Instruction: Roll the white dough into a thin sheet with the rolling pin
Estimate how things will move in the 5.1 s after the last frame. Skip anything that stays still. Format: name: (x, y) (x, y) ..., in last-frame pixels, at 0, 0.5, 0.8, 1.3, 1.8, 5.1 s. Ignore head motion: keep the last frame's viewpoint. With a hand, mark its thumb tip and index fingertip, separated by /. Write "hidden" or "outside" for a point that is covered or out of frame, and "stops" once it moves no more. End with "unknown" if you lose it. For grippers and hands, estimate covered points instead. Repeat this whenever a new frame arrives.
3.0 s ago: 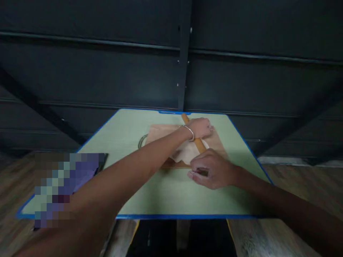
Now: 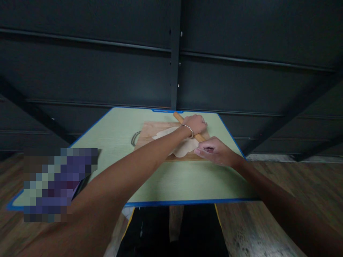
wooden rolling pin: (193, 131) (190, 132) (185, 126) (175, 126) stops
left hand: (205, 124)/(201, 128) (188, 121)/(182, 125) (179, 120)/(170, 126) (163, 122)/(159, 126) (168, 120)/(171, 119) (171, 120)/(166, 122)
right hand: (193, 152)/(208, 156) (198, 129)/(200, 129) (204, 126)/(204, 129) (189, 122)/(191, 124) (185, 121)/(186, 119) (182, 117)/(186, 119)

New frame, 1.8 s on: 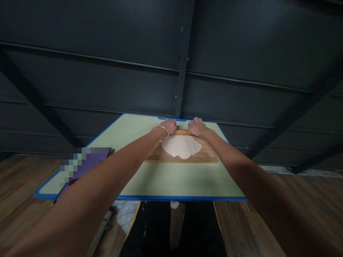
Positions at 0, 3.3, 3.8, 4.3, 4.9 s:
left hand: (172, 126)/(175, 126) (174, 127)/(170, 128) (173, 127)/(170, 129) (174, 128)/(171, 129) (175, 129)/(171, 132)

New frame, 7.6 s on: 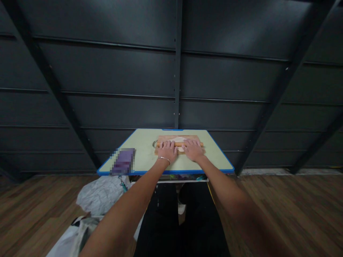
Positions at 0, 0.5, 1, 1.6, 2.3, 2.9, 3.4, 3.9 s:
left hand: (177, 148)/(173, 143) (177, 149)/(173, 147) (175, 149)/(172, 147) (174, 155)/(173, 149) (179, 152)/(174, 149) (177, 149)/(173, 143) (175, 147)/(173, 147) (177, 144)/(173, 146)
right hand: (183, 146)/(184, 140) (184, 148)/(184, 143) (185, 149)/(183, 145) (185, 152)/(184, 145) (183, 150)/(184, 145) (184, 145)/(183, 145) stops

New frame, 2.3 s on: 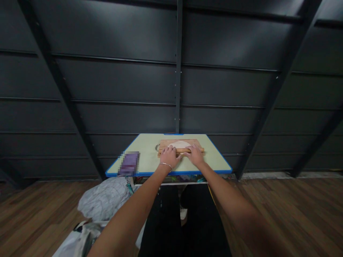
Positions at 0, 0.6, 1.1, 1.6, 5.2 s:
left hand: (181, 155)/(176, 152) (178, 151)/(175, 147) (177, 150)/(175, 151) (178, 147)/(175, 149) (181, 141)/(176, 145)
right hand: (184, 153)/(185, 149) (185, 149)/(185, 148) (185, 148)/(186, 148) (183, 150)/(186, 149) (179, 141)/(184, 147)

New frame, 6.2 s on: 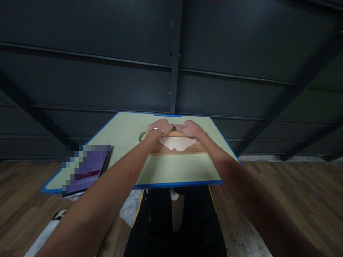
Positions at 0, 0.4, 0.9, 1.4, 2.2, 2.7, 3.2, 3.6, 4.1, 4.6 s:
wooden rolling pin: (176, 133) (176, 134) (177, 136) (177, 138) (176, 142) (176, 144) (177, 145) (176, 143) stops
left hand: (172, 125)/(167, 128) (172, 126)/(166, 129) (172, 127)/(166, 131) (171, 129)/(165, 127) (170, 141)/(166, 142) (171, 144)/(168, 142) (172, 146)/(169, 144) (171, 140)/(172, 137) (168, 135)/(165, 137) (165, 137)/(164, 136)
right hand: (179, 127)/(184, 130) (182, 127)/(185, 129) (183, 129)/(184, 131) (187, 131)/(186, 124) (179, 143)/(181, 141) (179, 147)/(182, 142) (180, 145)/(184, 141) (181, 139)/(179, 139) (174, 141)/(174, 140) (173, 141)/(173, 139)

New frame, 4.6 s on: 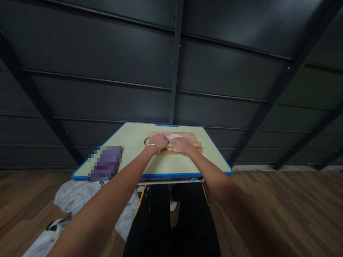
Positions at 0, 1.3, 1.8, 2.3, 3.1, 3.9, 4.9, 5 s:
right hand: (171, 146)/(171, 144) (172, 142)/(172, 145) (179, 138)/(180, 141) (179, 135)/(179, 138) (181, 127)/(182, 132) (176, 126)/(177, 130) (178, 124)/(178, 128) (179, 125)/(179, 129)

